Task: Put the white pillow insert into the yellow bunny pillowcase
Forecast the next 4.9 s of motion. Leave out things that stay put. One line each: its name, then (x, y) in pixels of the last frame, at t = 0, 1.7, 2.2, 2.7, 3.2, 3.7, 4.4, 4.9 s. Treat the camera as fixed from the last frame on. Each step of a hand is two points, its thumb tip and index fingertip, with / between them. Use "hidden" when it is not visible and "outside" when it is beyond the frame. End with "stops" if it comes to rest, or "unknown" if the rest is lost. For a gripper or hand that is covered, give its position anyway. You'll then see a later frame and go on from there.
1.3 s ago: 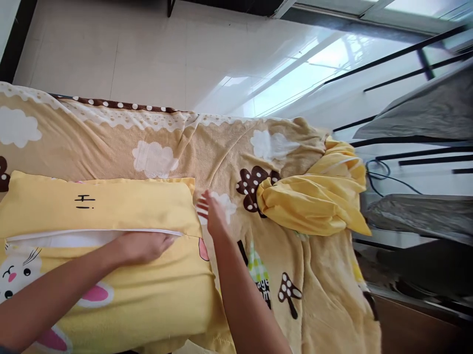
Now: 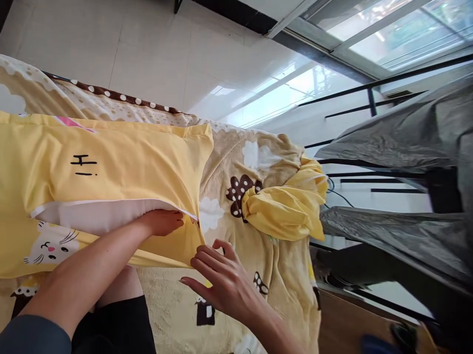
yellow bunny pillowcase: (103, 192) (111, 206) (120, 217) (137, 201) (134, 180) (136, 171) (133, 168) (132, 170)
white pillow insert: (103, 214) (113, 188) (116, 202) (134, 190) (123, 185) (132, 185) (128, 177) (127, 177)
left hand: (175, 226)/(180, 229) (19, 198)/outside outside/(7, 190) outside (106, 136)/(107, 126) (70, 136)/(61, 124) (73, 138)/(63, 126) (74, 135)/(63, 124)
right hand: (181, 269)/(194, 271) (207, 214)/(197, 220) (208, 210)/(194, 214) (228, 191)/(225, 208) (132, 142)/(128, 131) (177, 159)/(184, 146) (172, 164)/(181, 151) (172, 163)/(181, 151)

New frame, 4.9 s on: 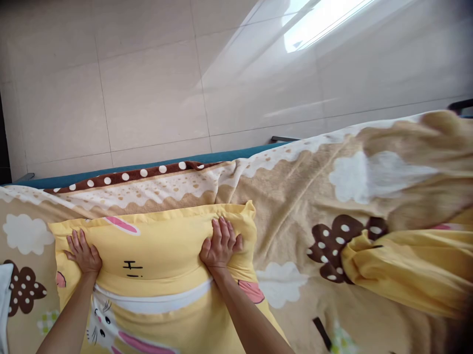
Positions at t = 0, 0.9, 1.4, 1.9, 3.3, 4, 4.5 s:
yellow bunny pillowcase: (159, 283) (162, 301) outside (157, 341) (153, 298) (158, 262) (159, 272)
white pillow insert: (155, 304) (157, 308) outside hidden hidden hidden hidden
left hand: (92, 245)/(80, 231) (32, 310)/(54, 298) outside unknown
right hand: (206, 238)/(214, 220) (262, 276)/(258, 258) unknown

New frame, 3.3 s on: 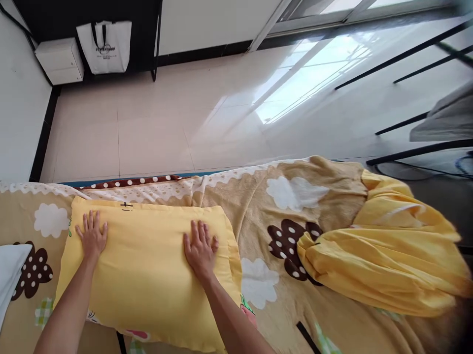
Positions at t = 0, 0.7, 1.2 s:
yellow bunny pillowcase: (148, 270) (153, 248) (154, 255)

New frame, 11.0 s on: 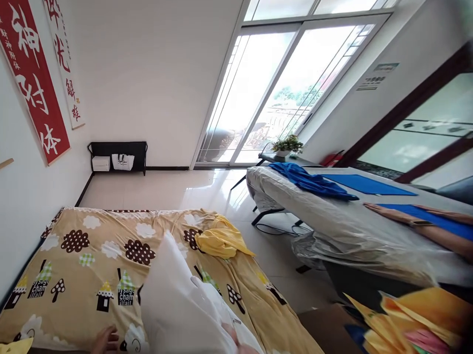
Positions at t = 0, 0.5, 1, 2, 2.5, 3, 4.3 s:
white pillow insert with navy patch: hidden (195, 278) (194, 275) (193, 270) (182, 270) (192, 275) (197, 271)
left hand: (117, 316)/(114, 334) (117, 248)/(122, 249) unknown

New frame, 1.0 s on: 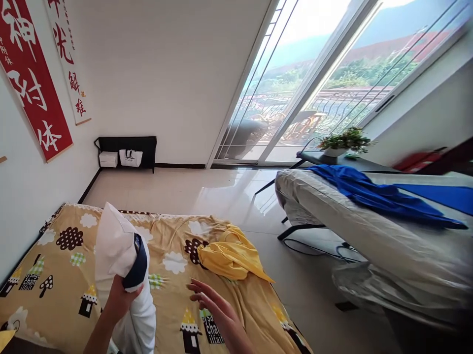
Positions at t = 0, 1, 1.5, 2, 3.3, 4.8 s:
white pillow insert with navy patch: (160, 304) (157, 300) (145, 295) (159, 303) (163, 301) (158, 298)
right hand: (201, 293)/(189, 281) (155, 281)/(153, 284) (151, 285)/(150, 281) (160, 285)/(160, 292) (162, 285)/(157, 282) (163, 290)/(163, 292)

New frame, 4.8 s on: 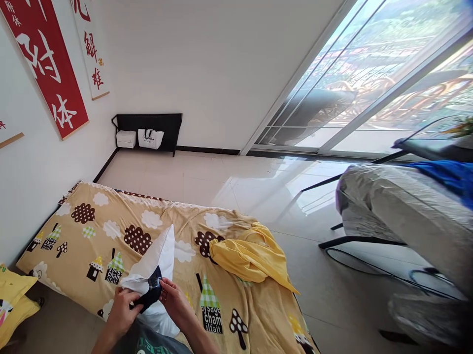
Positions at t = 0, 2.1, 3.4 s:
white pillow insert with navy patch: (154, 285) (154, 286) (211, 273)
right hand: (159, 280)/(159, 281) (154, 281)/(155, 284) (203, 282)/(203, 278)

